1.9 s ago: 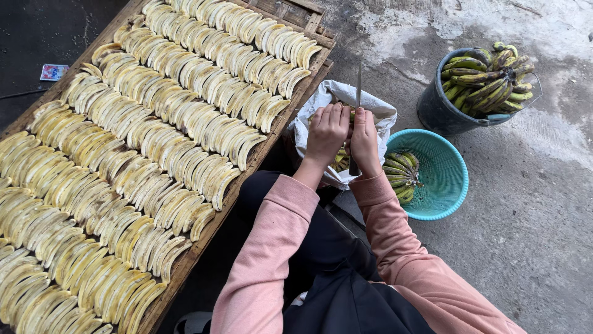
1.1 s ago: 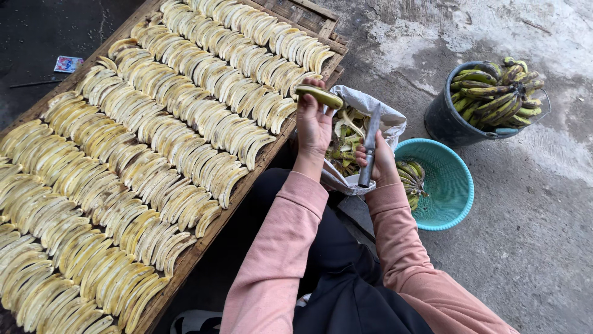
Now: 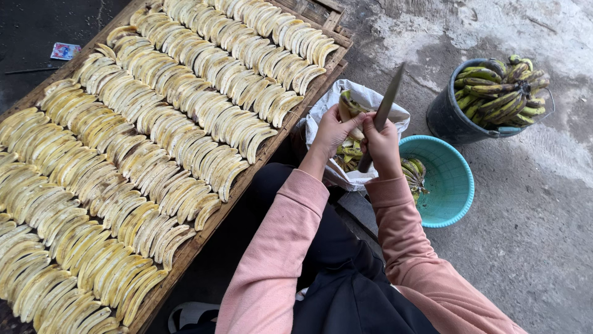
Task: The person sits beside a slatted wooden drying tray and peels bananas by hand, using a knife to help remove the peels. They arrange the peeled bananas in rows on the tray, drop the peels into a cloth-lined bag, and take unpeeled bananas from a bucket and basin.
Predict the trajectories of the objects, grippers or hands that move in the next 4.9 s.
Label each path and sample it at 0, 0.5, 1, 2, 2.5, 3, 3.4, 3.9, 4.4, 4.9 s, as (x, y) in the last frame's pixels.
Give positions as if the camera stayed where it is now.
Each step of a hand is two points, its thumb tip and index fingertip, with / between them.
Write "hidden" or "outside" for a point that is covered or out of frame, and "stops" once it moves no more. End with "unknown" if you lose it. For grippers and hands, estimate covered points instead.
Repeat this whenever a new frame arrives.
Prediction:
kitchen knife: (382, 116) (382, 113) (383, 110) (315, 136) (316, 132) (314, 115) (316, 111) (458, 108) (434, 198) (435, 192)
small banana: (350, 115) (334, 111) (351, 118) (304, 111) (311, 117) (318, 120) (322, 118) (288, 131) (187, 212) (103, 279)
left hand: (362, 115)/(357, 110) (342, 109)/(341, 100) (355, 123)/(352, 111) (280, 89)/(294, 85) (291, 91)/(305, 93) (309, 99)/(318, 99) (306, 99)/(324, 92) (281, 102)/(285, 98) (147, 212)/(132, 206) (97, 251)/(84, 244)
right hand: (369, 117)/(366, 119) (380, 116)/(381, 113) (365, 112)/(364, 109) (326, 150)/(321, 126) (325, 142)/(323, 119) (326, 134)/(324, 109) (329, 130)/(328, 103) (439, 122)/(459, 110) (416, 184)/(418, 185) (419, 181)/(422, 185)

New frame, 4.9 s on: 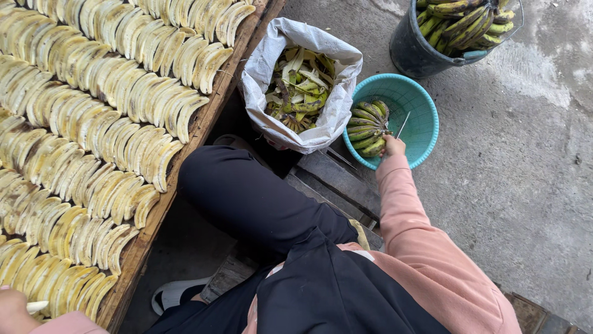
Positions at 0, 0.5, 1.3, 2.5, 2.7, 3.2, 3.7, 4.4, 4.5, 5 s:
kitchen knife: (397, 137) (416, 135) (304, 78) (326, 85) (328, 93) (305, 59) (313, 70) (347, 31) (356, 30) (303, 74)
small banana: hidden (405, 116) (293, 70) (236, 52) (226, 57) (271, 65) (278, 71) (298, 86) (296, 85) (243, 82)
left hand: (32, 269)/(13, 264) (26, 193)/(9, 180) (289, 73)/(279, 56) (251, 55)/(239, 32) (232, 50)/(229, 35) (269, 61)/(274, 55) (274, 62)/(307, 74) (298, 81)/(298, 52) (293, 77)/(295, 51) (225, 56)/(235, 46)
right hand: (381, 128)/(384, 132) (410, 110)/(412, 105) (306, 91)/(319, 50) (334, 65)/(318, 75) (331, 74)/(324, 80) (291, 61)/(291, 62) (296, 76)/(291, 62) (325, 35)/(322, 39) (337, 30)/(333, 35) (299, 93)/(296, 68)

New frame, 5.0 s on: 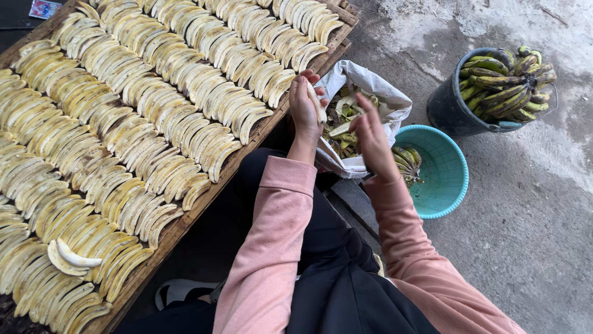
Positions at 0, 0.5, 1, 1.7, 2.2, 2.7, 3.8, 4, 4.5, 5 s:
kitchen knife: (368, 104) (318, 130) (319, 124) (341, 111) (357, 102) (431, 170) (431, 181) (437, 148) (364, 102) (359, 98)
small banana: (315, 101) (306, 101) (313, 107) (320, 109) (331, 116) hidden (74, 244) stops
small banana: hidden hidden hidden hidden hidden hidden (438, 170) (426, 139) (356, 91) (359, 96)
left hand: (300, 79)/(310, 73) (286, 81)/(298, 78) (291, 81)/(302, 81) (311, 89)/(316, 86) (333, 86)/(341, 81) (118, 146)/(112, 143) (120, 143)/(98, 134) (280, 116)/(276, 89) (351, 97)/(343, 78) (347, 100)/(345, 87)
right hand: (359, 119)/(360, 99) (326, 142)/(322, 118) (326, 133)/(322, 109) (325, 118)/(322, 95) (355, 106)/(365, 76) (419, 177)/(424, 171) (439, 156)/(432, 158) (431, 142)/(422, 131) (365, 113)/(377, 88) (357, 110)/(370, 85)

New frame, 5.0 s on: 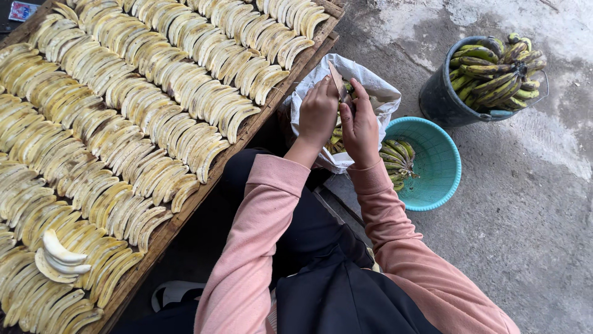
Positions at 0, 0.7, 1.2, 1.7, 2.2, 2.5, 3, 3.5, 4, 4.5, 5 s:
kitchen knife: (344, 93) (363, 93) (365, 124) (356, 96) (368, 94) (380, 83) (376, 78) (397, 74) (315, 117) (307, 121) (306, 102)
small banana: (345, 90) (332, 92) (298, 61) (324, 81) (333, 93) (342, 90) (348, 82) (325, 91) (299, 90) (297, 96) (305, 95)
left hand: (334, 94)/(331, 82) (350, 92)/(351, 78) (295, 63)/(292, 44) (323, 77)/(325, 74) (334, 88)/(340, 85) (335, 92)/(345, 86) (335, 82)/(339, 89) (337, 95)/(334, 69) (274, 68)/(292, 63) (265, 69)/(283, 64) (284, 72)/(300, 73)
right hand: (343, 104)/(355, 79) (374, 84)/(360, 90) (375, 103)/(362, 108) (334, 103)/(340, 87) (359, 90)/(360, 89) (375, 83)/(376, 85) (358, 72)/(355, 76) (378, 71)/(377, 74) (322, 132)/(322, 103) (316, 131)/(311, 105) (316, 119)/(313, 94)

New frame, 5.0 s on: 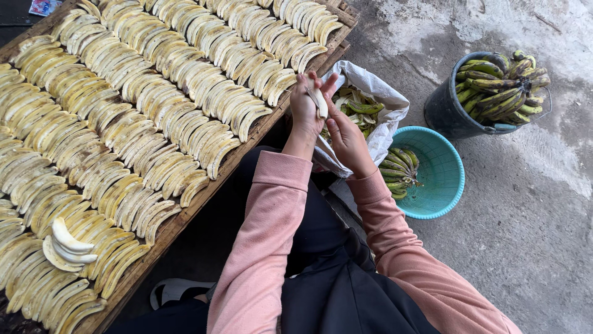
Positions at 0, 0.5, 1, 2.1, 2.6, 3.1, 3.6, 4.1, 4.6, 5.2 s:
kitchen knife: (320, 104) (380, 94) (436, 86) (393, 166) (439, 158) (377, 112) (382, 98) (383, 105) (376, 99) (380, 84)
small banana: (318, 97) (323, 102) (272, 97) (66, 214) stops
small banana: hidden hidden hidden hidden (437, 140) (352, 84) (348, 84) (363, 93) (330, 78) (347, 100)
left hand: (298, 75)/(314, 77) (308, 75)/(327, 71) (263, 69)/(268, 74) (130, 116)/(109, 96) (364, 105)/(363, 85) (352, 93)/(344, 87) (357, 97)/(366, 84) (362, 98)/(371, 86) (335, 80)/(334, 67) (341, 85)/(347, 89)
right hand: (329, 121)/(327, 97) (329, 110)/(327, 80) (428, 98)/(437, 90) (397, 172)/(396, 161) (439, 145)/(429, 140) (385, 106)/(383, 88) (389, 98)/(377, 84) (394, 84)/(369, 99) (369, 91)/(369, 89) (360, 82)/(358, 83)

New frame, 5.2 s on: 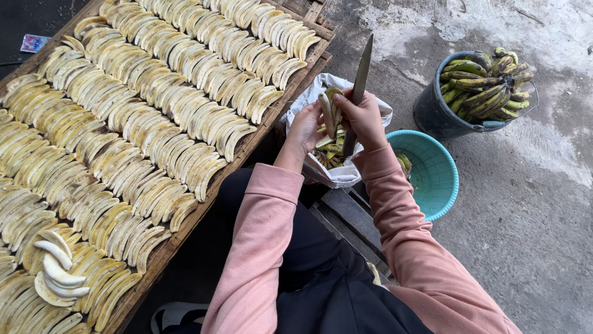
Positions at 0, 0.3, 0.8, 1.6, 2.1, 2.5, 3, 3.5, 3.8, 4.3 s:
kitchen knife: (358, 96) (356, 103) (376, 113) (307, 141) (302, 135) (345, 135) (392, 137) (429, 137) (395, 162) (399, 158)
small banana: (328, 113) (321, 103) (328, 99) (294, 108) (296, 112) (307, 117) (308, 114) (170, 119) hidden hidden
left hand: (321, 99)/(328, 102) (327, 98)/(332, 103) (327, 106)/(327, 93) (270, 87)/(287, 78) (271, 85)/(285, 84) (285, 90)/(298, 92) (294, 94)/(313, 88) (181, 106)/(171, 101) (87, 213)/(72, 215) (98, 144)/(92, 137)
right hand: (338, 95)/(336, 97) (339, 100)/(337, 100) (366, 104)/(360, 98) (313, 150)/(312, 122) (311, 144)/(307, 120) (315, 132)/(311, 109) (315, 123)/(315, 95) (406, 151)/(423, 137) (385, 171)/(393, 161) (394, 166)/(403, 161)

